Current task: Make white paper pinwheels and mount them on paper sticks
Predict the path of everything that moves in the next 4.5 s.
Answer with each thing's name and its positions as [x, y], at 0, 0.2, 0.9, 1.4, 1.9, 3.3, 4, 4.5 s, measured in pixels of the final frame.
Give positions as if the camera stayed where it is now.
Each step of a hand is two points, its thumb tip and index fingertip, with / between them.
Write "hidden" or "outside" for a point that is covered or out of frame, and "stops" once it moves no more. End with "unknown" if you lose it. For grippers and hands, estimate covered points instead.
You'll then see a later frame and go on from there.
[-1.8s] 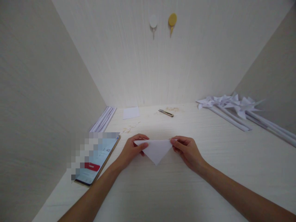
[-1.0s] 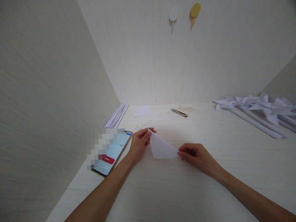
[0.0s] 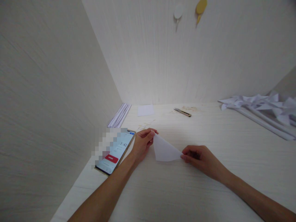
folded white paper triangle: [164, 150] [164, 151] [164, 151] [164, 148] [164, 147] [173, 163] stops
left hand: [156, 131]/[157, 133] [155, 131]/[156, 135] [156, 131]/[155, 135] [155, 130]/[154, 132] [153, 128]/[161, 131] [175, 142]/[175, 143] [173, 140]/[173, 142] [169, 136]/[174, 141]
right hand: [180, 155]/[183, 161] [180, 156]/[183, 162] [180, 156]/[184, 162] [182, 155]/[187, 160] [181, 152]/[184, 159] [174, 161]/[178, 167] [174, 163]/[178, 168] [174, 163]/[182, 169]

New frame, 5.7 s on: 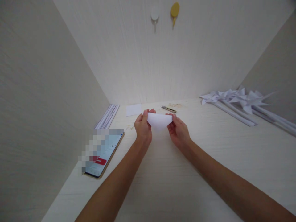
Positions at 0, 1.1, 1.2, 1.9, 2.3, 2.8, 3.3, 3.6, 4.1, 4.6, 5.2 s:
left hand: [146, 111]/[148, 111] [146, 114]/[152, 114] [146, 114]/[152, 114] [146, 115]/[153, 114] [147, 113]/[154, 114] [160, 115]/[156, 115] [149, 113]/[154, 114] [153, 114]/[152, 114] [151, 112]/[155, 115] [153, 112]/[156, 116] [148, 112]/[155, 115]
right hand: [173, 114]/[169, 116] [173, 111]/[167, 113] [173, 111]/[167, 113] [173, 111]/[168, 114] [164, 115]/[166, 115] [164, 116]/[166, 115] [164, 116]/[166, 116] [163, 116]/[166, 116] [162, 116]/[165, 116] [167, 113]/[166, 115] [173, 113]/[168, 114]

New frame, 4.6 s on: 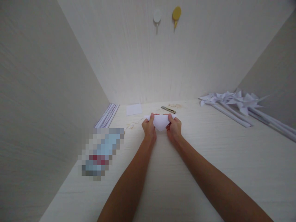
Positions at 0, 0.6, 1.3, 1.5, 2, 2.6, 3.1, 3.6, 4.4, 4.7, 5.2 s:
left hand: [154, 112]/[156, 115] [148, 112]/[156, 115] [144, 113]/[153, 116] [144, 113]/[148, 113] [162, 116]/[157, 115] [157, 114]/[155, 116] [163, 117]/[161, 117] [150, 113]/[156, 117] [152, 112]/[156, 116] [156, 114]/[156, 118] [152, 112]/[152, 120]
right hand: [167, 113]/[166, 115] [173, 113]/[168, 114] [173, 115]/[168, 115] [171, 116]/[166, 115] [169, 113]/[167, 114] [161, 117]/[163, 117] [163, 117]/[167, 115] [165, 115]/[167, 115] [166, 114]/[166, 113] [170, 114]/[170, 112] [165, 119]/[165, 113]

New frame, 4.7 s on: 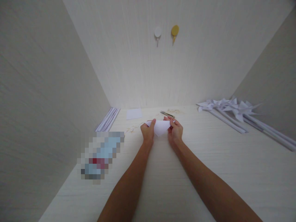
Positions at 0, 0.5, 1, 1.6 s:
folded white paper triangle: [160, 127] [157, 129] [155, 139] [155, 128]
left hand: [155, 119]/[155, 123] [152, 117]/[151, 124] [160, 126]/[158, 127] [156, 124]/[156, 125]
right hand: [169, 120]/[168, 118] [164, 124]/[164, 118] [161, 141]/[157, 136] [159, 128]/[161, 131]

